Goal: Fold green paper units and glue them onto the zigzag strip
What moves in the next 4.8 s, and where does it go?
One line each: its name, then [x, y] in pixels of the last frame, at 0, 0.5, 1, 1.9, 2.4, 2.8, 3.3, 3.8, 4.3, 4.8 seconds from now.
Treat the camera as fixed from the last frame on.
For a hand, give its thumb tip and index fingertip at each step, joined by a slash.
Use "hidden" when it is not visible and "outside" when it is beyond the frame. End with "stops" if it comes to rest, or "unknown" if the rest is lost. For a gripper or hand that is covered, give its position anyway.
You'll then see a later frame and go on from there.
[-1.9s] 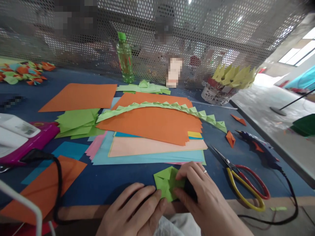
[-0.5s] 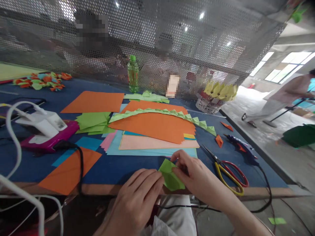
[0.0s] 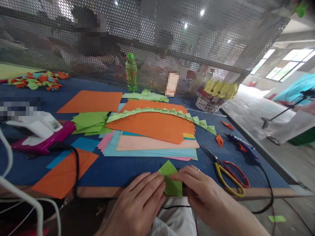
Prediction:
small green folded paper: [171, 179] [169, 177] [167, 175] [168, 175] [168, 175] [169, 176] [168, 172] [167, 170] stops
left hand: [160, 194]/[167, 186] [159, 196]/[167, 184] [157, 202]/[167, 191] [165, 205]/[170, 191] [165, 206]/[169, 192] [167, 195]/[170, 179] [164, 194]/[170, 183] [156, 185]/[165, 178] [154, 191]/[162, 181] [157, 193]/[166, 179]
right hand: [188, 189]/[169, 182] [179, 191]/[176, 190] [172, 180]/[176, 180] [174, 178]/[178, 173] [179, 173]/[175, 173] [175, 188]/[169, 172] [177, 186]/[171, 187] [173, 181]/[167, 184] [174, 177]/[166, 180] [173, 186]/[168, 185]

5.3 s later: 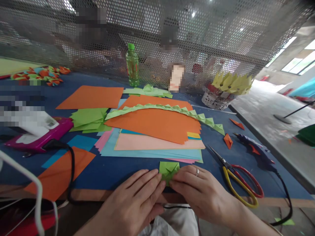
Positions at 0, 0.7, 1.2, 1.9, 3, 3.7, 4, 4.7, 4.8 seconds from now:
left hand: [162, 203]/[167, 184] [164, 205]/[165, 185] [166, 209]/[169, 187] [169, 212]/[173, 192] [164, 209]/[170, 194] [163, 210]/[169, 196] [162, 211]/[168, 197] [172, 231]/[172, 193] [172, 230]/[172, 193]
right hand: [180, 191]/[171, 188] [185, 190]/[176, 188] [190, 176]/[170, 173] [179, 184]/[178, 189] [177, 182]/[172, 188] [182, 188]/[173, 191] [178, 193]/[174, 190] stops

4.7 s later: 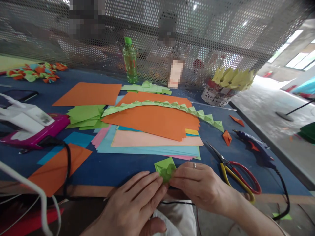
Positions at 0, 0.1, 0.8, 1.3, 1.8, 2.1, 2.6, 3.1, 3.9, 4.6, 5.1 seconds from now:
small green folded paper: [165, 168] [165, 169] [166, 170] [168, 175] [169, 178] [170, 179] [173, 176] [169, 173] [171, 172] stops
left hand: [167, 226]/[169, 189] [167, 225]/[169, 189] [162, 209]/[168, 189] [159, 208]/[169, 193] [160, 209]/[167, 193] [161, 207]/[167, 192] [166, 203]/[175, 182] [165, 204]/[169, 185] [163, 208]/[170, 189] [164, 210]/[168, 189] [167, 210]/[169, 189]
right hand: [176, 189]/[171, 187] [176, 189]/[171, 186] [185, 189]/[172, 185] [188, 171]/[171, 174] [173, 169]/[172, 175] [176, 182]/[169, 180] [181, 177]/[178, 184] [183, 187]/[175, 188] [183, 190]/[175, 184] [181, 190]/[179, 191] [184, 192]/[178, 188]

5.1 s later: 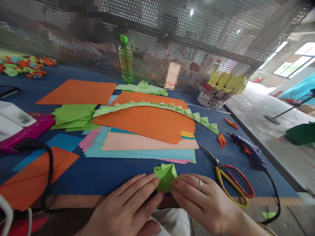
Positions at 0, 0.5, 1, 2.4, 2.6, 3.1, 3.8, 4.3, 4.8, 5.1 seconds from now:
left hand: [160, 220]/[163, 196] [164, 220]/[165, 192] [162, 218]/[164, 193] [157, 215]/[166, 196] [155, 214]/[165, 193] outside/[165, 197] outside/[160, 201] outside/[165, 193] outside/[165, 194] outside/[163, 196]
right hand: [179, 199]/[172, 194] [178, 201]/[172, 195] [179, 197]/[172, 195] [171, 187]/[168, 192] [173, 187]/[168, 192] [177, 190]/[168, 193] [177, 201]/[171, 198] [176, 199]/[171, 197] [178, 199]/[170, 194] [181, 199]/[174, 201]

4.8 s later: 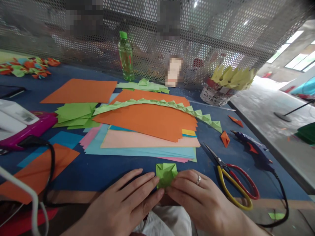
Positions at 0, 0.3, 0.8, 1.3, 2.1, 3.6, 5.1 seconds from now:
small green folded paper: [166, 174] [166, 175] [167, 177] [167, 180] [162, 195] [158, 190] [158, 187]
left hand: outside/[163, 193] outside/[162, 195] [146, 216]/[160, 194] outside/[161, 195] [156, 213]/[165, 194] [156, 192]/[152, 182] [145, 193]/[155, 180]
right hand: [176, 199]/[168, 194] [180, 199]/[173, 200] [178, 199]/[170, 195] [195, 197]/[184, 192] [175, 208]/[167, 194] [170, 190]/[168, 195] [174, 185]/[165, 185]

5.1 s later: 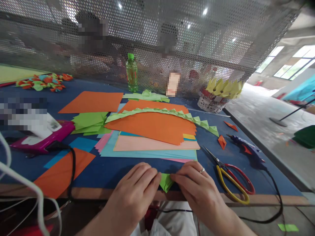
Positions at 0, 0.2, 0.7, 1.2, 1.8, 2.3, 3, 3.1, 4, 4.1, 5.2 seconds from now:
left hand: [156, 186]/[163, 176] [154, 186]/[163, 177] [155, 193]/[163, 178] [152, 194]/[162, 180] [152, 194]/[163, 179] [152, 190]/[160, 174] [158, 183]/[164, 177] [158, 182]/[164, 177] [157, 186]/[163, 178] [156, 185]/[163, 178] [160, 183]/[165, 183]
right hand: [179, 180]/[171, 181] [180, 182]/[172, 180] [183, 184]/[174, 177] [174, 193]/[164, 180] [180, 190]/[169, 178] [177, 186]/[171, 178] [177, 192]/[170, 183] [177, 190]/[170, 183] [178, 193]/[169, 182] [178, 192]/[169, 182] [175, 182]/[169, 183]

